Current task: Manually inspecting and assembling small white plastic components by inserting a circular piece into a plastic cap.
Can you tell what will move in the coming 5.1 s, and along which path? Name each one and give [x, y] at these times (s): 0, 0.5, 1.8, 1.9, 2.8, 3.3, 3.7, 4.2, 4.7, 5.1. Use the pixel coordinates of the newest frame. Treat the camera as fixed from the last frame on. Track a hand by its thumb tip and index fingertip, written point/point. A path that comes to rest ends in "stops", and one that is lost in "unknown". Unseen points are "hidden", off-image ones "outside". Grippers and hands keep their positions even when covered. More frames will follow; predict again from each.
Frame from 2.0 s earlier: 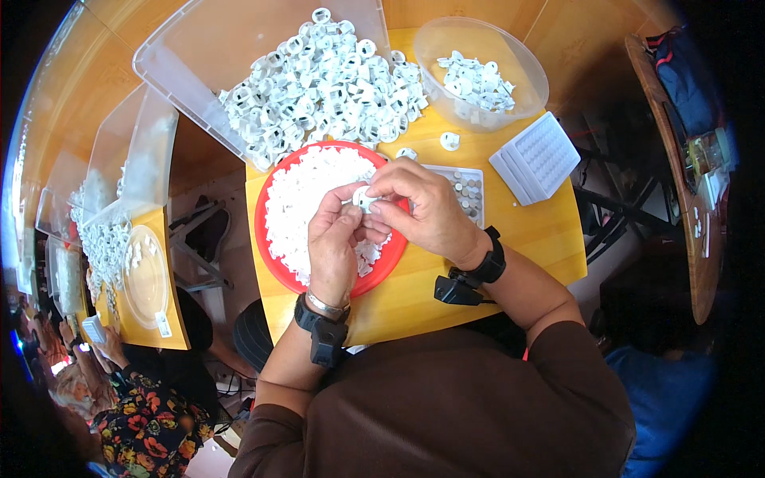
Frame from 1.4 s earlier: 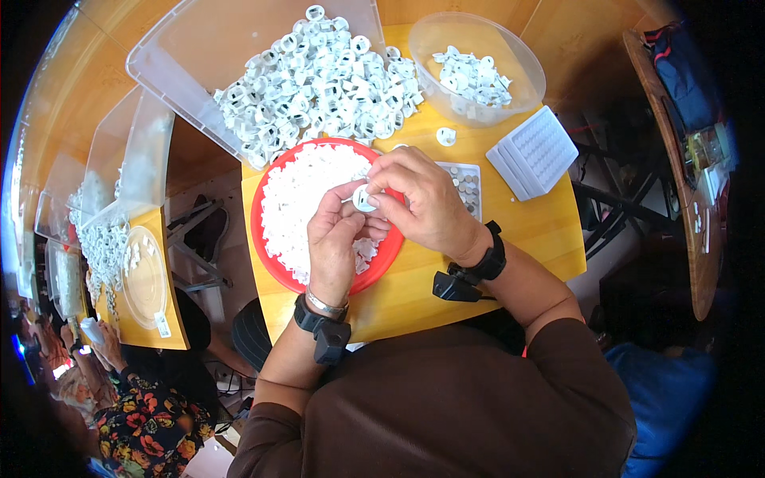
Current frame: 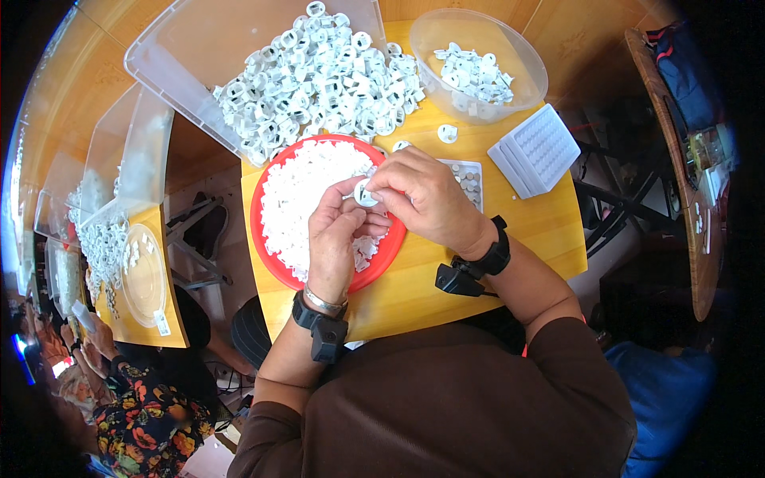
left hand: [357, 212]/[365, 182] [360, 211]/[366, 182] [360, 211]/[361, 186] [360, 210]/[362, 186] [352, 209]/[359, 181] [357, 210]/[363, 183] [350, 208]/[356, 179] [354, 208]/[358, 180] [344, 203]/[353, 181] [346, 208]/[353, 179]
right hand: [384, 193]/[380, 190] [376, 196]/[377, 191] [373, 200]/[381, 194] [373, 201]/[381, 194] [368, 203]/[371, 188] [370, 202]/[377, 186] [373, 197]/[375, 184] [376, 198]/[366, 186] [373, 202]/[372, 193] [377, 200]/[367, 178]

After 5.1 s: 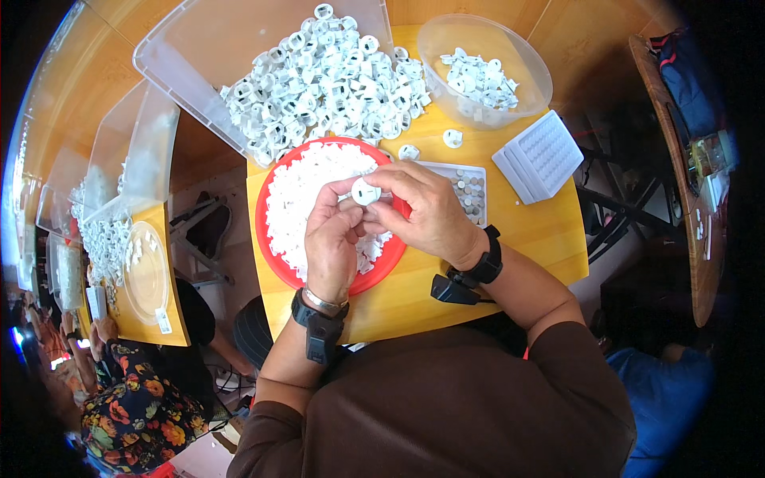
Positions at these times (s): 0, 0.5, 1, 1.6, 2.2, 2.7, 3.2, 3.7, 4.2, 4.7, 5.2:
left hand: [351, 211]/[359, 182] [360, 215]/[366, 185] [359, 211]/[364, 188] [359, 203]/[360, 193] [346, 211]/[354, 195] [351, 206]/[361, 200] [356, 203]/[370, 200] [359, 201]/[375, 199] [359, 204]/[354, 187] [363, 205]/[361, 189] [354, 203]/[363, 186]
right hand: [383, 203]/[374, 181] [384, 208]/[377, 188] [384, 210]/[380, 194] [379, 211]/[368, 192] [374, 217]/[362, 192] [379, 216]/[373, 199] [380, 212]/[379, 196] [380, 201]/[381, 192] [372, 201]/[379, 198] [377, 194]/[378, 191] [389, 179]/[381, 167]

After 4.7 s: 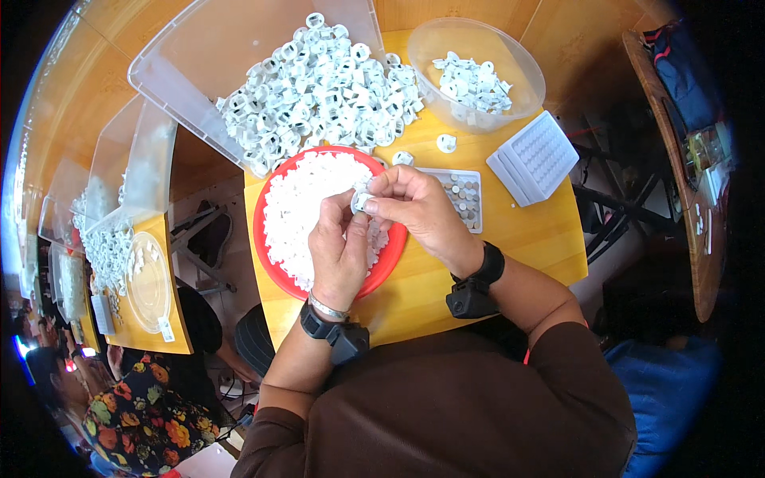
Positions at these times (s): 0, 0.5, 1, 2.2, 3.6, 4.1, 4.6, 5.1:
right hand: [371, 202]/[372, 199] [383, 186]/[375, 175] [379, 194]/[379, 183] [375, 199]/[378, 191] stops

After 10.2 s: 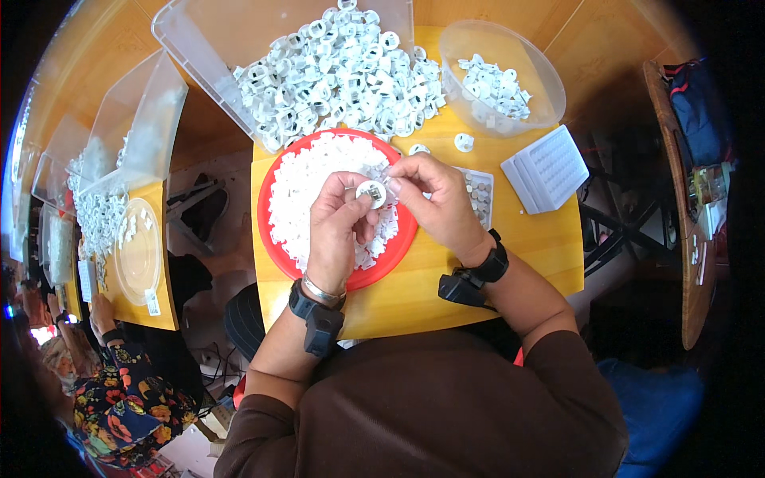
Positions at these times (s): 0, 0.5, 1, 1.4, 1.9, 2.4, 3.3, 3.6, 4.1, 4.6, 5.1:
small white plastic insert: [387, 182] [388, 183] [396, 174] [382, 191] [384, 194] [383, 193] [387, 196] [385, 197] [384, 201] [382, 200] [378, 198]
left hand: [363, 197]/[367, 184] [367, 193]/[372, 181] [366, 199]/[373, 178] [370, 204]/[381, 183] [368, 207]/[382, 179] [367, 205]/[381, 181] [366, 189]/[386, 182] [362, 186]/[384, 182] [363, 186]/[384, 190] [360, 184]/[379, 190] [358, 182]/[378, 194]
right hand: [395, 184]/[393, 176] [393, 186]/[387, 175] [405, 176]/[399, 165] [392, 193]/[392, 184] [394, 192]/[394, 187] [394, 191]/[391, 186] [393, 192]/[394, 186] [391, 196]/[388, 187] [390, 196]/[394, 190] stops

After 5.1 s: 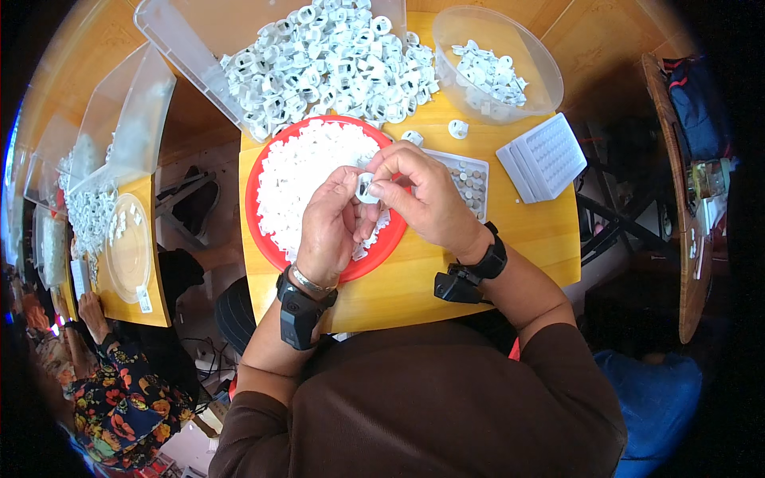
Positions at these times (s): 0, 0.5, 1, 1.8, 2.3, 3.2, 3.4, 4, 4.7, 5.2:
left hand: [347, 170]/[368, 182] [354, 176]/[373, 188] [350, 174]/[369, 183] [349, 175]/[366, 183] [351, 174]/[368, 181] [363, 196]/[380, 173] [362, 198]/[379, 170] [360, 195]/[375, 170] [369, 204]/[382, 171] [358, 194]/[370, 160]
right hand: [378, 188]/[384, 182] [378, 187]/[388, 183] [379, 188]/[388, 181] [377, 189]/[384, 182] [373, 188]/[382, 178] [378, 187]/[386, 181] [379, 186]/[386, 180] [379, 186]/[385, 180] [376, 176]/[387, 180] [383, 178]/[382, 165]

